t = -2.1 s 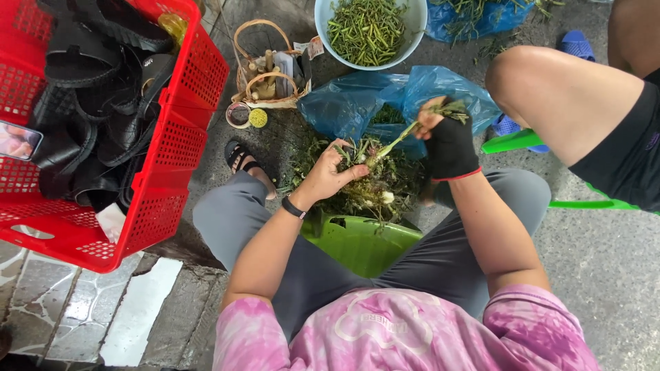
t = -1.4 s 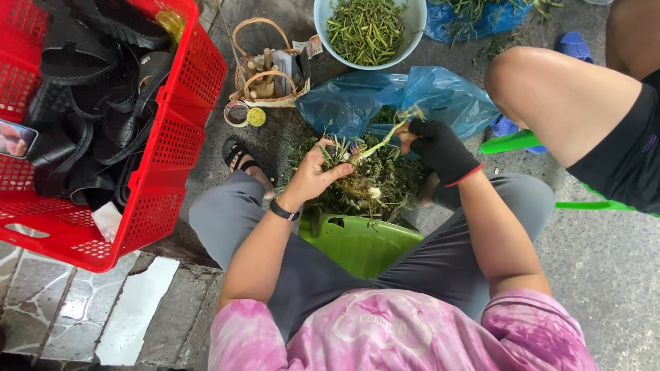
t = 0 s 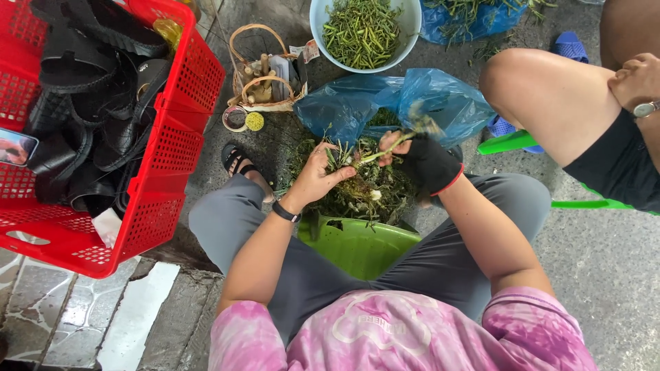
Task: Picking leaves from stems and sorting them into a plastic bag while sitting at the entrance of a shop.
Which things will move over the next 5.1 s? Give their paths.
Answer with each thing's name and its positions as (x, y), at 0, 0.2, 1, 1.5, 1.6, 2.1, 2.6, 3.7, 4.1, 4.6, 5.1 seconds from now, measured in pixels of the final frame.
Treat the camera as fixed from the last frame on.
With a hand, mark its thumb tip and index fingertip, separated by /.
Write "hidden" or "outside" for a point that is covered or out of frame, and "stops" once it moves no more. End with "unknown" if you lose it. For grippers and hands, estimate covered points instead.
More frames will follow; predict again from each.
right hand: (387, 148)/(375, 141) (387, 151)/(377, 147) (388, 138)/(384, 139) (384, 142)/(383, 144) (383, 144)/(382, 144) (389, 138)/(379, 143) (381, 141)/(378, 141) (375, 155)/(376, 141) (363, 161)/(366, 152) (378, 155)/(368, 158) (369, 162)/(367, 153)

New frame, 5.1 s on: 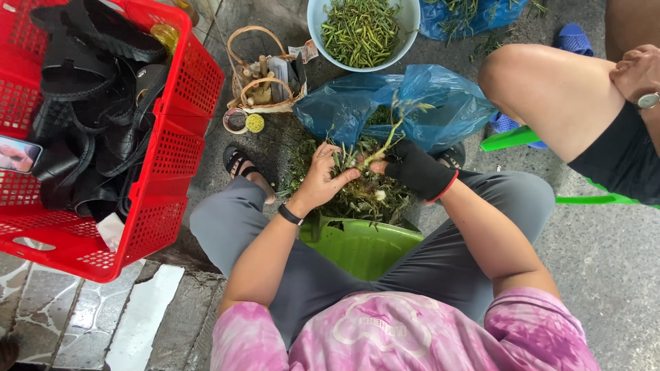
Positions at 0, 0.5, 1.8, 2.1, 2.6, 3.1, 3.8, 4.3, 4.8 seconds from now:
left hand: (354, 171)/(346, 170) (352, 169)/(343, 167) (351, 167)/(342, 166) (351, 168)/(343, 165) (351, 167)/(343, 164) (351, 167)/(338, 168) (351, 164)/(324, 173) stops
right hand: (368, 162)/(366, 153) (373, 147)/(374, 150) (379, 144)/(377, 135) (380, 142)/(379, 137) (382, 137)/(383, 129) (386, 142)/(397, 137) (407, 125)/(407, 110) (374, 157)/(372, 146) (372, 155)/(371, 145)

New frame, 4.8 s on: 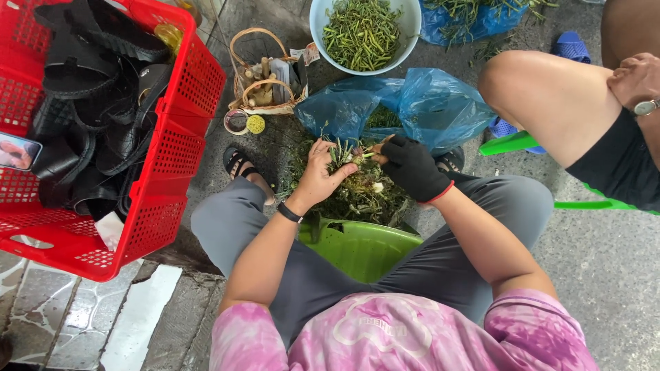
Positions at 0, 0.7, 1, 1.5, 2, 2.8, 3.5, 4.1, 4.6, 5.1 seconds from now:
leafy green stem bunch: (355, 159) (354, 157) (353, 157) (353, 157) (353, 158) (342, 151) (334, 138) (331, 137) (348, 144) (371, 132)
left hand: (354, 166)/(327, 175) (353, 165)/(330, 172) (352, 165)/(330, 171) (351, 165)/(334, 169) (351, 165)/(332, 170) (343, 157)/(330, 159) (339, 147)/(312, 161) (336, 145)/(329, 138) (338, 149)/(334, 142) (364, 167)/(347, 155)
right hand: (374, 156)/(373, 147) (414, 119)/(412, 119) (397, 128)/(395, 128) (394, 136)/(391, 130) (380, 153)/(384, 146) (384, 151)/(390, 147) (413, 74)/(414, 63) (374, 131)/(376, 119) (364, 152)/(359, 143) (393, 139)/(400, 111)

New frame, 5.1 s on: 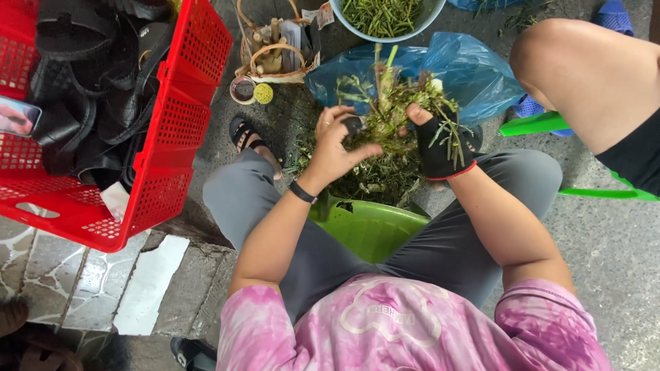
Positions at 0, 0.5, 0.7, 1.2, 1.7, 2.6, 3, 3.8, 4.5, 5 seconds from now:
leafy green stem bunch: (390, 108) (369, 94) (373, 105) (385, 118) (383, 115) (373, 114) (378, 117) (393, 125) (374, 116) (381, 138)
left hand: (380, 147)/(362, 133) (367, 136)/(343, 140) (364, 140)/(342, 147) (372, 151)/(354, 151) (367, 145)/(351, 143) (370, 146)/(348, 150) (370, 146)/(347, 152) (379, 151)/(361, 146) (367, 141)/(346, 149) (381, 163)/(358, 166)
right hand: (413, 117)/(423, 86) (435, 103)/(442, 65) (438, 96)/(442, 75) (409, 122)/(406, 105) (407, 125)/(415, 116) (391, 121)/(394, 98) (397, 132)/(398, 107) (433, 110)/(436, 100) (427, 118)/(421, 110) (393, 149)/(396, 140)

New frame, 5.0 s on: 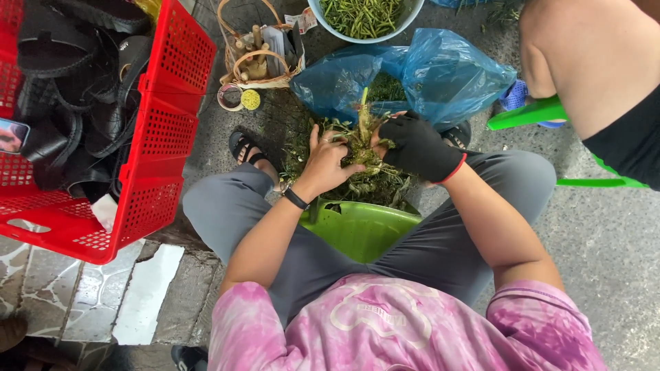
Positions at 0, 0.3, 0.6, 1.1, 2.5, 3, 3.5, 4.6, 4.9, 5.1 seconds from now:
leafy green stem bunch: (363, 139) (368, 131) (359, 122) (314, 85) (356, 123) (344, 130) (350, 137) (358, 136) stops
left hand: (365, 163)/(342, 168) (360, 153)/(341, 157) (358, 148)/(338, 154) (330, 118)/(307, 134) (359, 146)/(339, 149) (352, 142)/(327, 148) (358, 147)/(336, 149) (348, 151)/(321, 152) stops
right hand: (374, 149)/(376, 140) (377, 132)/(393, 124) (370, 129)/(377, 123) (391, 97)/(394, 93) (358, 127)/(374, 119) (393, 107)/(404, 92) (351, 142)/(354, 120) (367, 149)/(365, 119) (363, 140)/(362, 126) (366, 146)/(372, 121)

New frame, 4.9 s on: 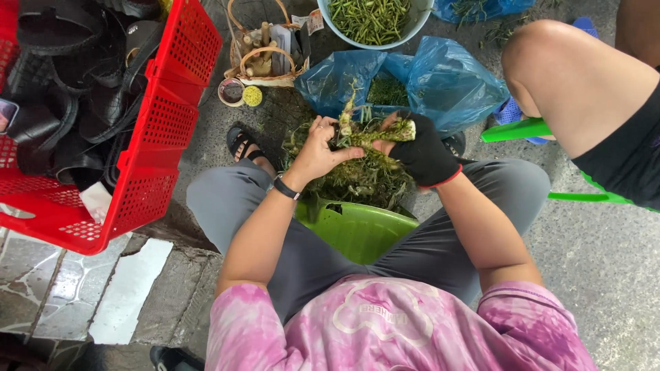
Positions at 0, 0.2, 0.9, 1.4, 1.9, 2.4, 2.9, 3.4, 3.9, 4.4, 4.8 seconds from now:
leafy green stem bunch: (369, 136) (372, 133) (364, 125) (372, 132) (370, 131) (360, 123) (323, 91) (319, 91) (350, 116) (345, 115) (347, 111)
left hand: (358, 152)/(331, 152) (360, 151)/(332, 150) (362, 137)/(334, 144) (370, 146)/(346, 148) (367, 145)/(348, 145) (360, 136)/(335, 143) (327, 108)/(303, 120) (325, 109)/(299, 127) (356, 132)/(328, 138) (350, 126)/(322, 140) (351, 123)/(320, 140)
right hand: (379, 140)/(377, 126) (379, 146)/(385, 123) (426, 124)/(418, 111) (396, 138)/(398, 134) (388, 141)/(392, 135) (425, 89)/(427, 86) (399, 131)/(400, 119) (412, 82)/(443, 41) (377, 125)/(384, 108) (370, 122)/(383, 108) (379, 116)/(391, 107)

